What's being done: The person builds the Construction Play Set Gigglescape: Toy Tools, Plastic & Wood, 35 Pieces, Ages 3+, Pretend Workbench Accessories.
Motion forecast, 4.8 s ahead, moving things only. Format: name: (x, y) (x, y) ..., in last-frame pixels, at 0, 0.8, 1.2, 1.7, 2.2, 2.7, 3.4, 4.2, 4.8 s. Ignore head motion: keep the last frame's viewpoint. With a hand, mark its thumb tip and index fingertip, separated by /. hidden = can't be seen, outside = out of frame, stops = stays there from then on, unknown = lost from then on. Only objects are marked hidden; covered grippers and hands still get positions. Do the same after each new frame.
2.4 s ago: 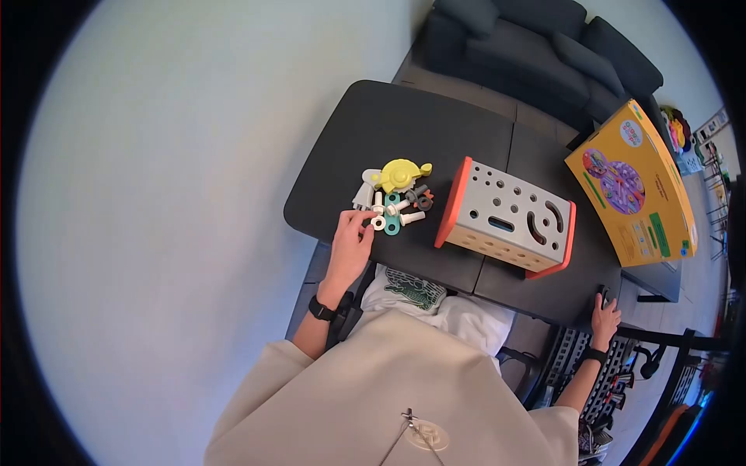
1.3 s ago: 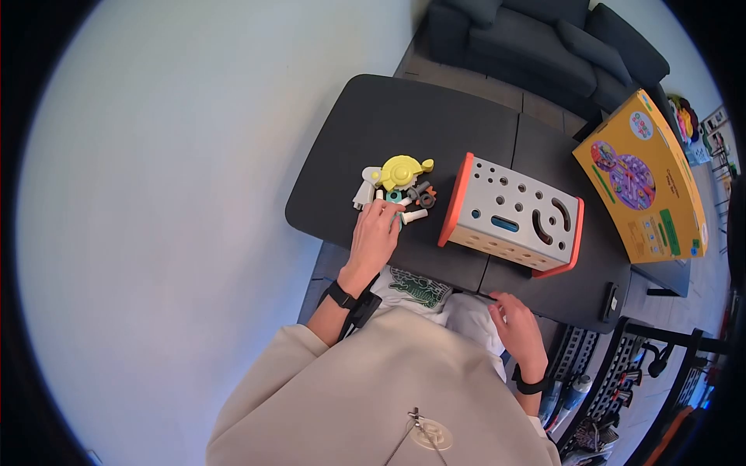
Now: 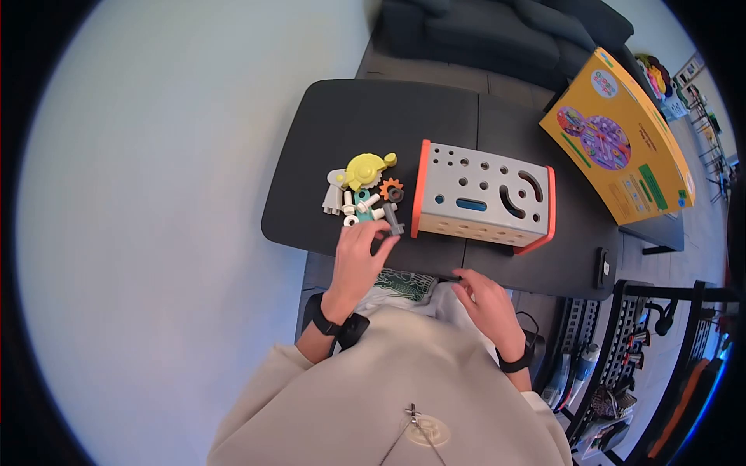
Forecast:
wooden toy toolbox with red ends: (483, 197) (483, 197) (483, 197) (483, 197) (484, 196) (487, 189) (519, 192) (489, 200) (486, 202)
gray toy bolt: (393, 219) (497, 248) (499, 245) (501, 237) hidden hidden hidden (501, 231) (496, 233)
gray toy nut: (395, 195) (395, 195) (395, 195) (395, 195) (395, 195) (395, 195) (416, 200) (448, 209) hidden
left hand: (394, 236)/(387, 226) (472, 272)/(481, 251) (432, 268)/(439, 253) (411, 255)/(410, 237) (425, 251)/(409, 213) (422, 228)/(413, 207) (391, 197)/(393, 184) (444, 217)/(448, 200) (469, 226)/(471, 217)
right hand: (456, 286)/(458, 271) (495, 262)/(502, 251) (498, 257)/(505, 246) (505, 245)/(526, 229) (490, 250)/(494, 222) (506, 224)/(498, 203) (535, 206)/(539, 195) (513, 221)/(498, 228) (508, 224)/(510, 251)

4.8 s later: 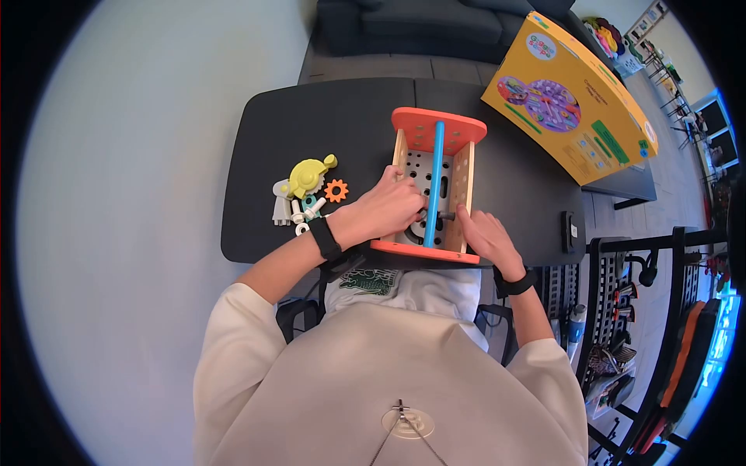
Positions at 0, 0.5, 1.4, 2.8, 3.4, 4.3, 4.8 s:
wooden toy toolbox with red ends: (434, 186) (430, 190) (431, 193) (421, 199) stops
left hand: (418, 213)/(419, 204) (426, 220)/(424, 210) (435, 226)/(430, 212) (437, 222)/(432, 213) (440, 221)/(431, 213) (435, 208)/(435, 206) (422, 208)/(439, 203)
right hand: (459, 204)/(468, 231) (460, 204)/(470, 229) (461, 208)/(466, 224) (463, 224)/(458, 217) (463, 216)/(456, 222) stops

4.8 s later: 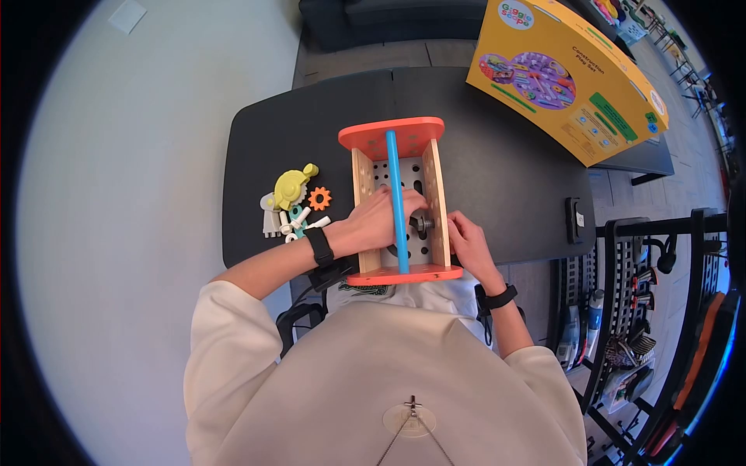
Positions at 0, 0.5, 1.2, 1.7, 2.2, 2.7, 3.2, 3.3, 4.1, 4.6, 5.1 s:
left hand: (400, 212)/(418, 204) (398, 213)/(417, 204) (395, 213)/(415, 205) (417, 219)/(420, 207) (401, 218)/(414, 207) (402, 222)/(417, 210) (403, 222)/(418, 209) (402, 220)/(419, 208) (408, 220)/(419, 212) (422, 225)/(419, 215) (423, 229)/(415, 218)

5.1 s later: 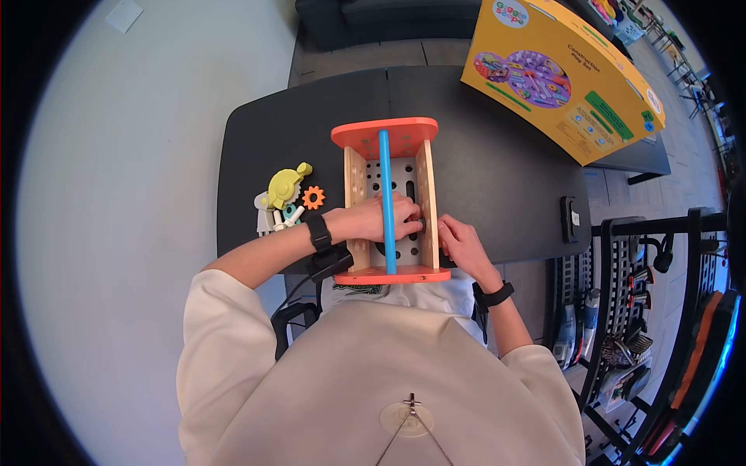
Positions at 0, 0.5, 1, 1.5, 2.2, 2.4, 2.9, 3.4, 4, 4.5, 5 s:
wooden toy toolbox with red ends: (389, 200) (388, 200) (387, 201) (388, 201) (384, 197) (376, 197) (384, 161) (401, 170) (402, 178) stops
gray toy bolt: hidden hidden hidden hidden (410, 225) (404, 225) (434, 193) (429, 210) (426, 214) stops
left hand: (417, 228)/(409, 217) (416, 227)/(407, 215) (417, 226)/(407, 217) (418, 226)/(408, 217) (352, 194)/(364, 185) (344, 198)/(360, 185) (342, 212)/(360, 183) (315, 256)/(324, 247) (284, 231)/(278, 218) (287, 238)/(280, 229) (298, 237)/(294, 222)
right hand: (437, 220)/(438, 232) (438, 219)/(438, 233) (437, 219)/(433, 224) (437, 218)/(434, 224) (432, 213)/(429, 223) (416, 222)/(425, 211) (420, 219)/(434, 167) (436, 219)/(418, 208) (418, 236)/(406, 218) (369, 264)/(358, 254) (367, 276)/(360, 268)

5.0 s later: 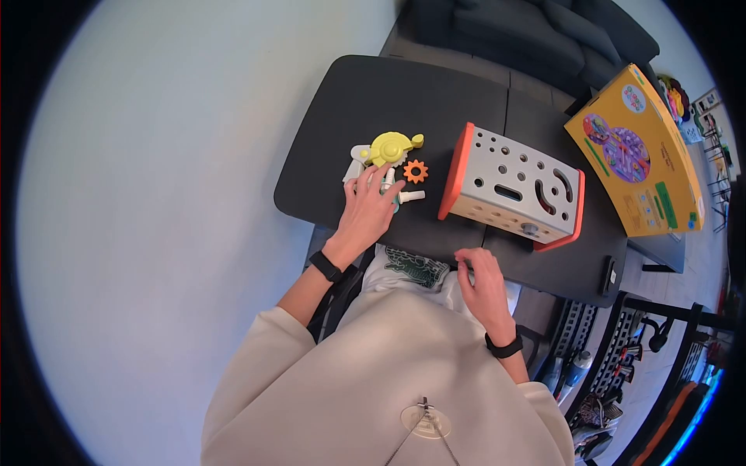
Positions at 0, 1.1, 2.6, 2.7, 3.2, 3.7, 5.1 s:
orange toy gear: (415, 171) (418, 172) (481, 239) (482, 238) (488, 235) (486, 227) (497, 219)
white toy bolt: (411, 196) (452, 254) (472, 245) (475, 239) (486, 228) (488, 226) (495, 226)
left hand: (392, 202)/(396, 185) (411, 194)/(415, 173) (463, 255)/(485, 227) (466, 252)/(488, 226) (477, 252)/(499, 220) (495, 236)/(501, 191) (498, 217)/(501, 193)
right hand: (461, 263)/(460, 253) (450, 266)/(448, 250) (473, 254)/(493, 235) (472, 251)/(495, 233) (483, 240)/(484, 232) (488, 235)/(480, 226) (495, 244)/(512, 211)

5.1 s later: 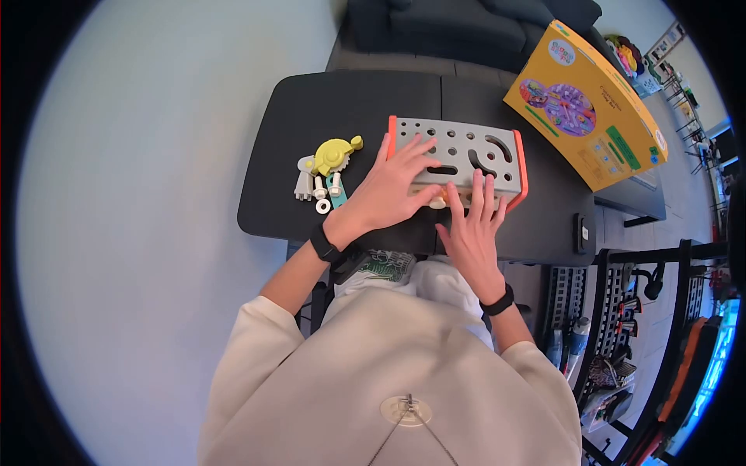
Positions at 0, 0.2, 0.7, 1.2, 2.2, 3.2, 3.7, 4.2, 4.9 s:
wooden toy toolbox with red ends: (455, 163) (456, 163) (453, 163) (451, 166) (449, 164) (427, 196) (427, 178) (418, 173) (418, 173)
white toy bolt: (437, 202) (440, 204) (448, 206) (453, 210) (457, 201) (419, 165) hidden hidden hidden
white toy bolt: (336, 184) (336, 184) (334, 185) (364, 166) (384, 153) (371, 200) (368, 192) stops
white toy nut: (323, 206) (323, 206) (323, 206) (323, 206) (323, 206) (323, 206) (323, 206) (326, 209) (386, 237)
left hand: (434, 190)/(432, 167) (402, 170)/(411, 158) (332, 191)/(322, 179) (357, 177)/(353, 162) (380, 160)/(381, 142) (359, 198)/(363, 188) (357, 210)/(357, 187) (327, 216)/(322, 206) (381, 244)/(380, 239)
right hand: (444, 220)/(448, 183) (450, 204)/(444, 177) (455, 205)/(453, 180) (456, 208)/(458, 182) (464, 205)/(458, 168) (433, 164)/(436, 157) (426, 148)/(433, 159) (458, 231)/(438, 194) (425, 254)/(418, 223)

